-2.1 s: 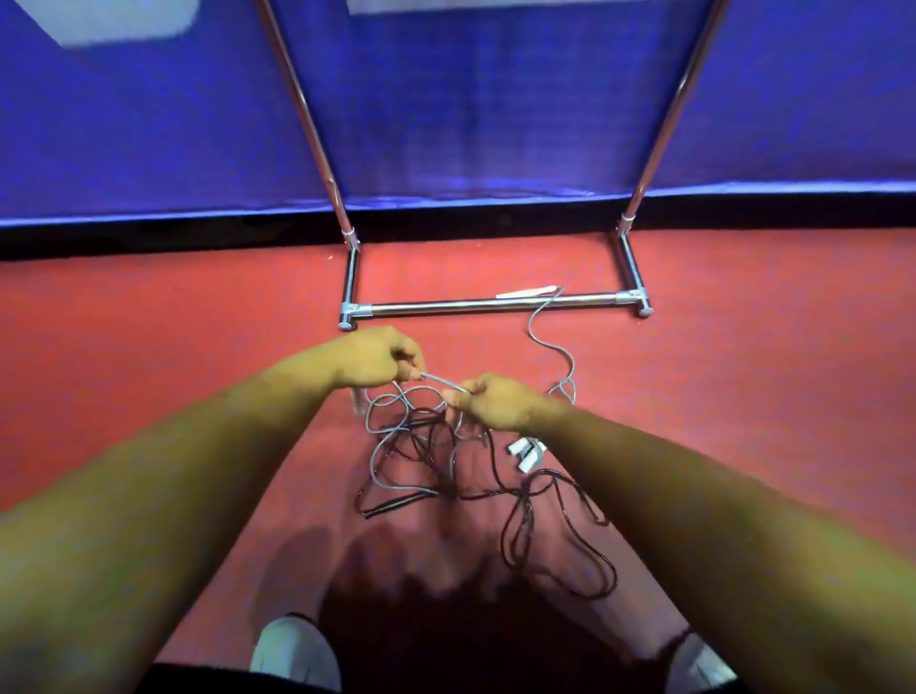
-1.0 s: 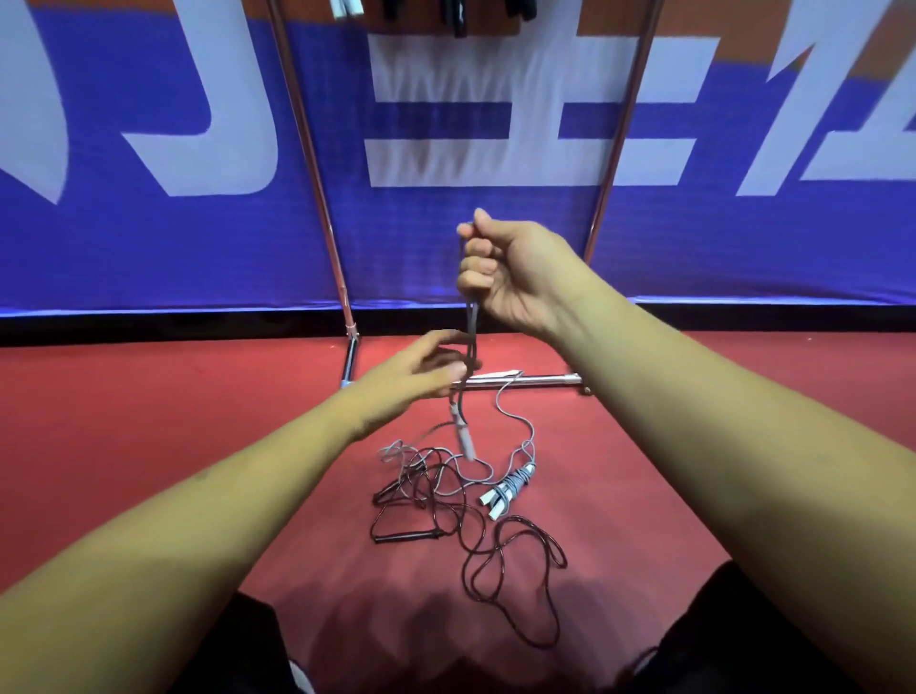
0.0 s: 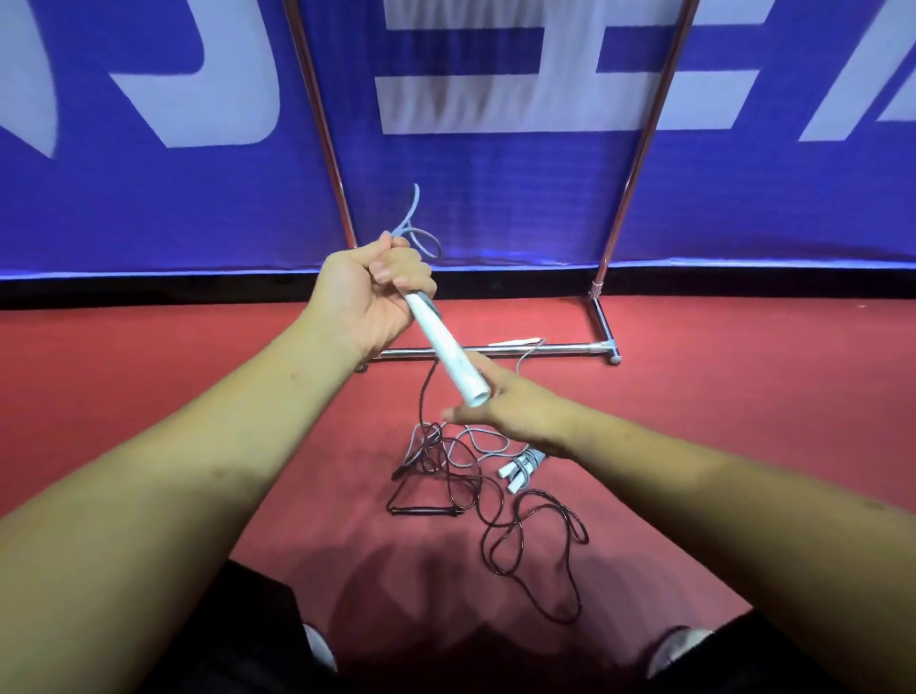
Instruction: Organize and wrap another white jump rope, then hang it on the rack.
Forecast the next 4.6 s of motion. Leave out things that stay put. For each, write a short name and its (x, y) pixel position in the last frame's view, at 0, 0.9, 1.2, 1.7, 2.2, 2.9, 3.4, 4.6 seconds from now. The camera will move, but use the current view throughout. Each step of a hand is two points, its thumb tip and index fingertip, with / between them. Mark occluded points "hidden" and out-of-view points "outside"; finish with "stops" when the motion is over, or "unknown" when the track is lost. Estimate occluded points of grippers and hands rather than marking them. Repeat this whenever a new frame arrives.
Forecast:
white-handled jump rope with gray cord: (441, 343) (455, 317) (469, 363) (443, 371) (416, 355) (448, 370) (435, 353) (446, 355)
left hand: (404, 238)/(399, 245) (375, 302)/(388, 276) (498, 387)/(517, 376) (423, 230)/(425, 258) (379, 262)/(403, 279) (437, 273)/(450, 295) (406, 249)/(430, 298) (463, 305)/(449, 338)
right hand: (438, 421)/(430, 363) (476, 233)/(465, 242) (485, 205)/(476, 220) (460, 424)/(438, 415) (465, 284)/(458, 311) (488, 288)/(465, 331) (473, 317)/(468, 348) (448, 333)/(448, 345)

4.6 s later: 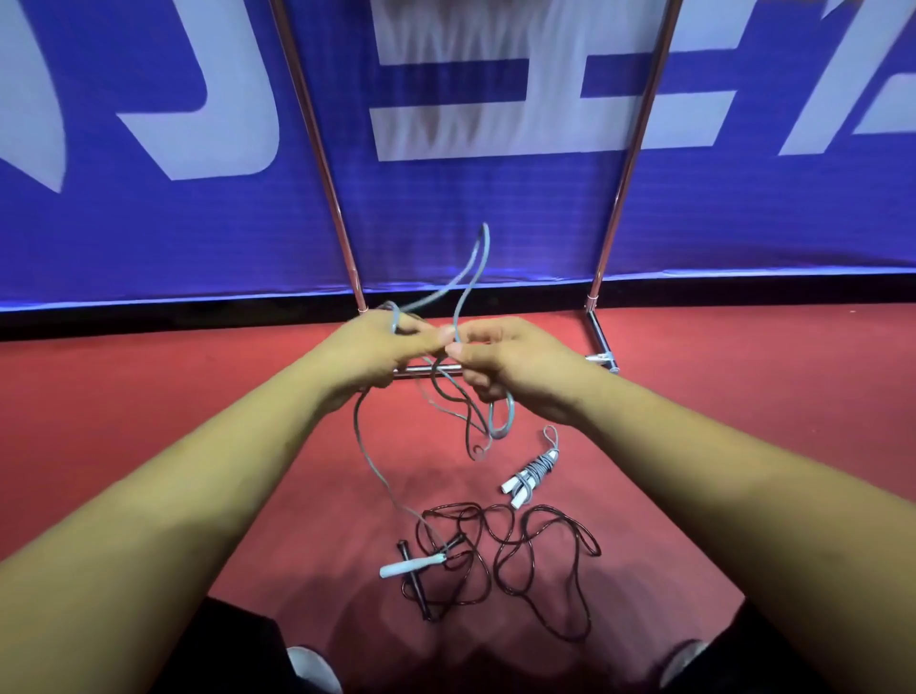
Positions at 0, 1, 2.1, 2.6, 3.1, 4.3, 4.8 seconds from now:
white-handled jump rope with gray cord: (444, 372) (444, 395) (486, 368) (498, 344) (468, 379) (472, 364) (444, 369)
left hand: (458, 324)/(446, 355) (440, 301)/(430, 331) (462, 330)/(483, 335) (513, 412)/(516, 386) (421, 249)/(395, 272) (449, 327)/(453, 345) (439, 312)/(436, 328)
right hand: (445, 351)/(445, 363) (469, 370)/(442, 338) (484, 262)/(477, 270) (521, 219)/(519, 222) (448, 342)/(441, 368) (532, 285)/(532, 314) (450, 344)/(451, 355)

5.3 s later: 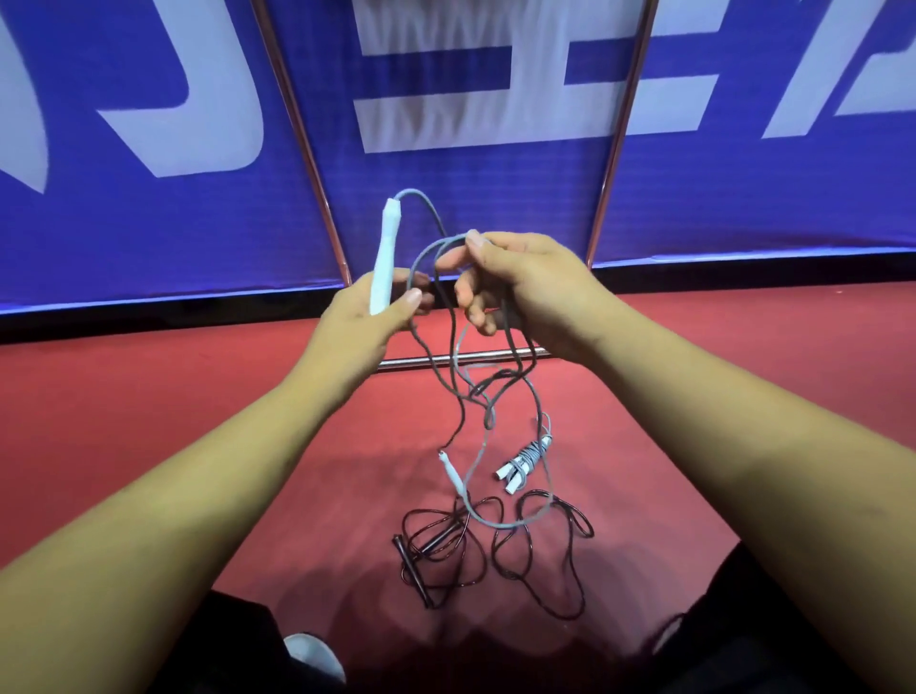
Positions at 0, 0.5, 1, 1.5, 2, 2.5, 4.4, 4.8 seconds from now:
white-handled jump rope with gray cord: (458, 351) (497, 361) (505, 351) (429, 359) (410, 346) (456, 357) (460, 357) (465, 323)
left hand: (418, 295)/(423, 287) (453, 394)/(459, 395) (487, 359)/(478, 349) (423, 277)/(431, 271) (398, 258)/(404, 257) (429, 322)/(439, 325) (459, 378)/(471, 367) (461, 360)/(461, 369)
right hand: (466, 237)/(442, 266) (553, 187)/(546, 213) (583, 218)/(573, 234) (450, 378)/(441, 368) (412, 364)/(406, 371) (493, 275)/(475, 295) (468, 278)/(499, 304) (483, 236)/(504, 276)

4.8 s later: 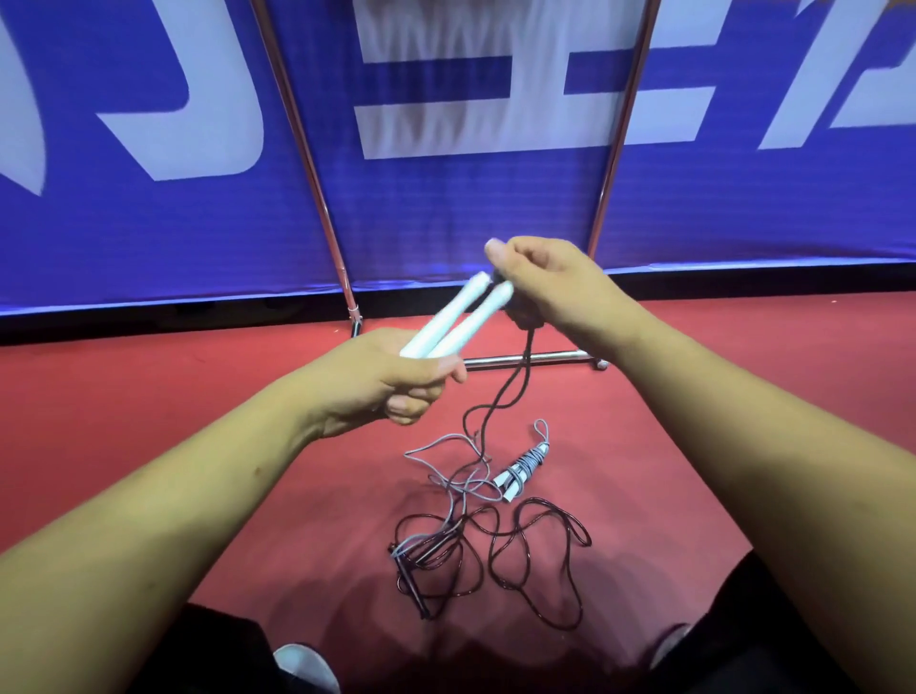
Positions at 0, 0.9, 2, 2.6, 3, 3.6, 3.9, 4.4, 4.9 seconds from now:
white-handled jump rope with gray cord: (465, 332) (366, 335) (455, 358) (461, 313) (362, 254) (441, 418) (483, 429) (437, 322) (439, 390)
left hand: (461, 370)/(460, 379) (344, 259)/(357, 252) (463, 331)/(471, 393) (438, 344)/(435, 346) (351, 266)/(337, 269) (412, 430)/(415, 405) (471, 458)/(493, 440) (446, 352)/(423, 354) (428, 407)/(429, 387)
right hand: (484, 245)/(505, 285) (387, 396)/(386, 425) (490, 320)/(529, 308) (500, 295)/(507, 309) (447, 375)/(439, 394) (438, 373)/(441, 393) (479, 346)/(477, 357) (465, 383)/(477, 383) (455, 394)/(455, 404)

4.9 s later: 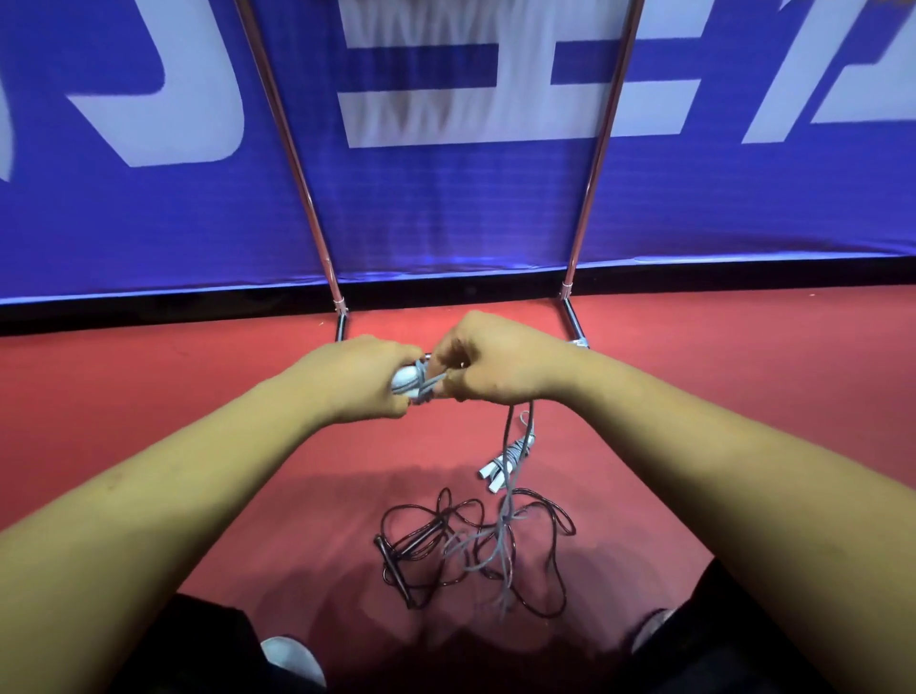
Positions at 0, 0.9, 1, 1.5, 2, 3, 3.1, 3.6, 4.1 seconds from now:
white-handled jump rope with gray cord: (422, 381) (458, 350) (447, 323) (403, 309) (409, 356) (412, 294) (391, 289) (370, 308) (460, 394)
left hand: (411, 398)/(413, 377) (478, 380)/(473, 320) (470, 351)/(466, 307) (410, 334)/(418, 297) (393, 380)/(386, 350) (431, 315)/(408, 307) (406, 314)/(383, 305) (354, 329)/(349, 304) (473, 423)/(439, 406)
right hand: (438, 384)/(438, 394) (451, 360)/(446, 356) (445, 370)/(451, 371) (444, 363)/(451, 364) (450, 374)/(467, 382) (442, 351)/(449, 379) (444, 354)/(446, 374) (420, 373)/(427, 393) (470, 309)/(473, 330)

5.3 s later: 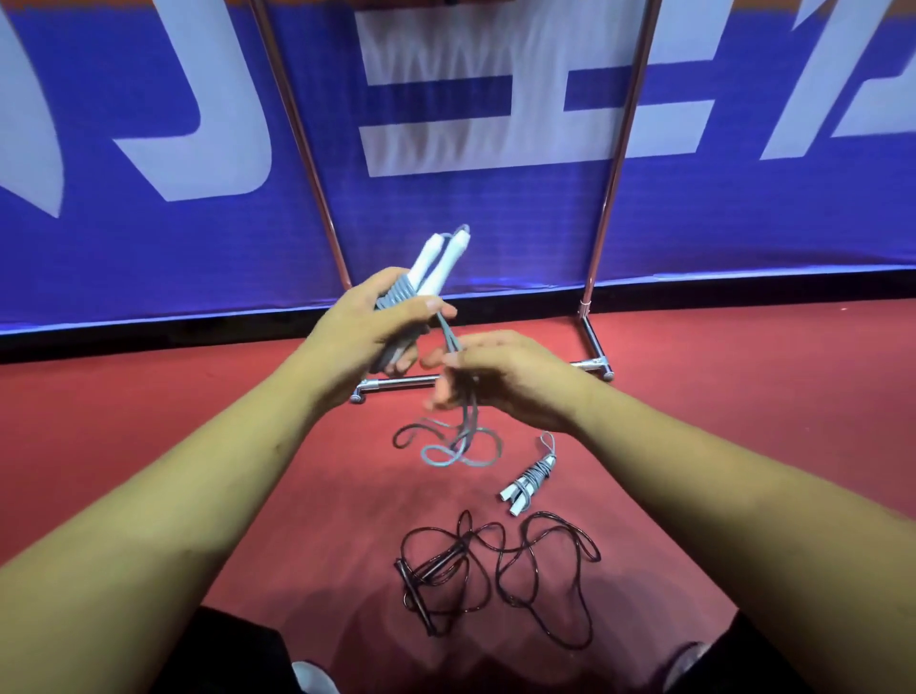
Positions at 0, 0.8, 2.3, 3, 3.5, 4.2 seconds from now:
white-handled jump rope with gray cord: (418, 298) (413, 357) (381, 322) (341, 310) (321, 341) (283, 343)
left hand: (441, 302)/(432, 301) (411, 372)/(406, 350) (398, 289)/(392, 312) (338, 267)/(344, 295) (321, 300)/(315, 328) (284, 319)/(281, 348)
right hand: (440, 365)/(422, 369) (448, 365)/(455, 389) (487, 386)/(478, 340) (454, 380)/(468, 405) (491, 329)/(505, 346) (507, 362)/(485, 372)

